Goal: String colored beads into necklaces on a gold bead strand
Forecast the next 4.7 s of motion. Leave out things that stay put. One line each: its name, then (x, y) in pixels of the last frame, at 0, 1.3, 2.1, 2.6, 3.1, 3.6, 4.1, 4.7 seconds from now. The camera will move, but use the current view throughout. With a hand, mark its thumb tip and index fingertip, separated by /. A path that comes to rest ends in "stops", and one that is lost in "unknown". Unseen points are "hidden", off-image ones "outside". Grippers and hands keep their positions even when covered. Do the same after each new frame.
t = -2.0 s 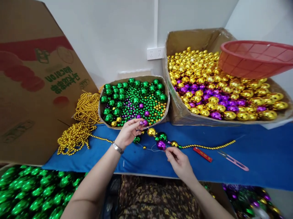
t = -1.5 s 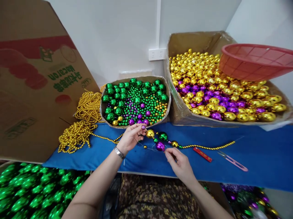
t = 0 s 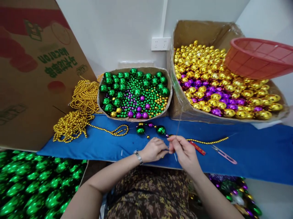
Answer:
long beading needle: (179, 126) (196, 126) (157, 132) (159, 134) (158, 133) (158, 133) (165, 131) hidden
large green bead: hidden hidden (143, 115) (142, 121) (141, 124) (140, 125) (143, 126) hidden
left hand: (167, 153)/(166, 151) (142, 94)/(142, 91) (140, 112)/(139, 109) (140, 121)/(141, 110) (138, 124)/(143, 115) (136, 123)/(141, 117) (136, 121)/(145, 118) (200, 154)/(203, 146)
right hand: (175, 140)/(169, 140) (191, 141)/(185, 137) (168, 146)/(164, 144) (171, 146)/(167, 143) (172, 145)/(168, 141) (173, 145)/(168, 141) (175, 144)/(171, 143) (169, 157)/(164, 156)

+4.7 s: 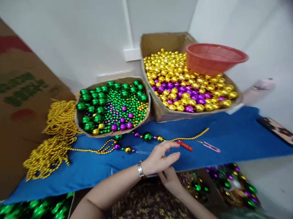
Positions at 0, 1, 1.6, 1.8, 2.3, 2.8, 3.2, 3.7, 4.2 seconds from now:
long beading needle: hidden (139, 143) (142, 144) (142, 144) (142, 145) (139, 141) (141, 139) (143, 138) (147, 138)
large green bead: hidden (112, 122) (125, 133) (125, 133) (127, 135) (146, 146) (147, 144) (149, 143) (151, 143)
left hand: (179, 155)/(181, 145) (107, 122)/(110, 115) (130, 138)/(123, 125) (129, 138)/(122, 126) (130, 140)/(127, 129) (126, 137)/(124, 126) (114, 113)/(116, 112) (118, 112)/(120, 112) (143, 117)/(145, 116)
right hand: (156, 164)/(152, 164) (151, 153)/(148, 152) (155, 154)/(151, 152) (155, 154)/(151, 152) (153, 154)/(149, 152) (153, 152)/(151, 151) (154, 151)/(152, 150) (155, 149)/(154, 149) (158, 150)/(156, 150)

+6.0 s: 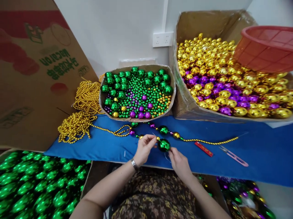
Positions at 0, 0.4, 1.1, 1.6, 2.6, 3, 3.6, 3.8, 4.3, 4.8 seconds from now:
long beading needle: (160, 142) (160, 142) (155, 129) (153, 130) (154, 131) (153, 133) (152, 134) (153, 134) (154, 130) (152, 131)
medium purple bead: hidden hidden hidden (138, 120) (140, 122) (140, 123) (145, 127) (149, 131) (159, 137) (158, 137)
left hand: (157, 138)/(156, 138) (156, 136)/(156, 137) (138, 116)/(136, 111) (137, 118)/(140, 114) (139, 120)/(143, 116) (139, 119)/(143, 117) (149, 128)/(147, 124) (149, 128)/(149, 123) (132, 115)/(134, 114) (138, 118)/(140, 116)
right hand: (171, 151)/(168, 150) (167, 149)/(165, 152) (164, 141)/(158, 138) (165, 143)/(160, 139) (166, 145)/(161, 141) (165, 145)/(161, 142) stops

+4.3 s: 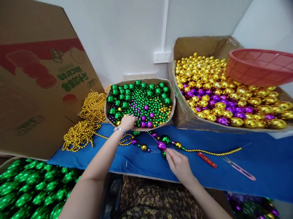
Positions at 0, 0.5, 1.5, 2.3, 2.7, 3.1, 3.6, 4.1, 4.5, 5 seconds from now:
small green bead: hidden (141, 129) (154, 141) (154, 141) (154, 142) (157, 144) (162, 141) (158, 141) stops
medium gold bead: (127, 118) (127, 118) hidden (143, 133) (149, 138) (153, 138) (157, 136) (154, 136) (153, 138) (152, 138)
small purple bead: hidden hidden hidden hidden hidden hidden hidden (142, 124) (144, 128) (146, 132)
left hand: (135, 124)/(136, 123) (141, 128)/(142, 126) (130, 119)/(130, 118) (142, 130)/(145, 126) (149, 137)/(148, 132) (154, 137)/(153, 133) (130, 117)/(133, 117) (140, 123)/(142, 120) (143, 127)/(142, 126) (148, 132)/(144, 129)
right hand: (167, 153)/(163, 151) (166, 153)/(162, 152) (167, 153)/(163, 151) (168, 153)/(164, 151) (168, 153)/(163, 149) (164, 150)/(164, 145) (170, 149)/(169, 143) stops

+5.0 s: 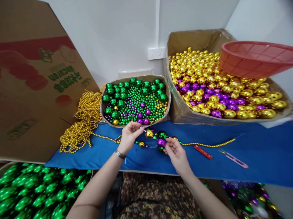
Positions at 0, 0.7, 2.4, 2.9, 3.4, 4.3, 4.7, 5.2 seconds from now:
long beading needle: (152, 136) (188, 143) hidden hidden (199, 147) (162, 137) (156, 138) (158, 141)
gold strand necklace with colored beads: (149, 135) (149, 135) (140, 138) (142, 138) (146, 138) stops
medium gold bead: (142, 144) (142, 144) (117, 141) stops
large green bead: (162, 148) hidden (128, 144) stops
medium purple bead: (161, 142) (180, 151) (141, 145) stops
small green bead: (155, 137) hidden (146, 146) stops
medium gold bead: (149, 134) (187, 152) (151, 145) stops
small purple bead: (142, 128) hidden (158, 144) stops
large green bead: hidden hidden hidden hidden hidden (131, 114) (144, 126) (143, 127)
left hand: (143, 128)/(140, 125) (187, 137)/(185, 139) (120, 146)/(119, 138) (110, 141)/(112, 139) (106, 125)/(107, 123) (128, 111)/(130, 108) (140, 124)/(141, 119) (140, 124)/(143, 123)
right hand: (165, 144)/(166, 140) (193, 149)/(190, 141) unknown

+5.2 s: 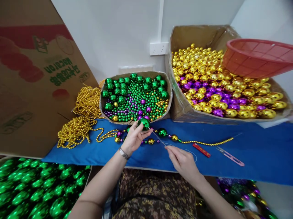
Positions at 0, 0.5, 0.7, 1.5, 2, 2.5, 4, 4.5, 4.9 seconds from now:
long beading needle: (158, 138) (157, 140) (159, 141) (157, 139) (156, 139) (157, 136) (162, 141) (156, 133) (172, 126)
large green bead: (144, 125) (143, 125) (149, 129) (151, 131) (156, 138) (161, 140) (162, 146) (165, 147) (169, 151)
left hand: (141, 121)/(144, 120) (136, 120)/(147, 122) (144, 126)/(149, 124) (146, 130)/(150, 126) (148, 131)/(151, 126) (133, 119)/(135, 117) (155, 135)/(157, 135) (151, 117)/(155, 118) (176, 158)/(175, 147)
right hand: (170, 151)/(164, 147) (168, 151)/(163, 149) (168, 150)/(163, 148) (166, 149)/(161, 147) (167, 149)/(162, 148) (168, 148)/(165, 149) (171, 149)/(167, 144) (165, 140)/(161, 138) (175, 139)/(169, 140)

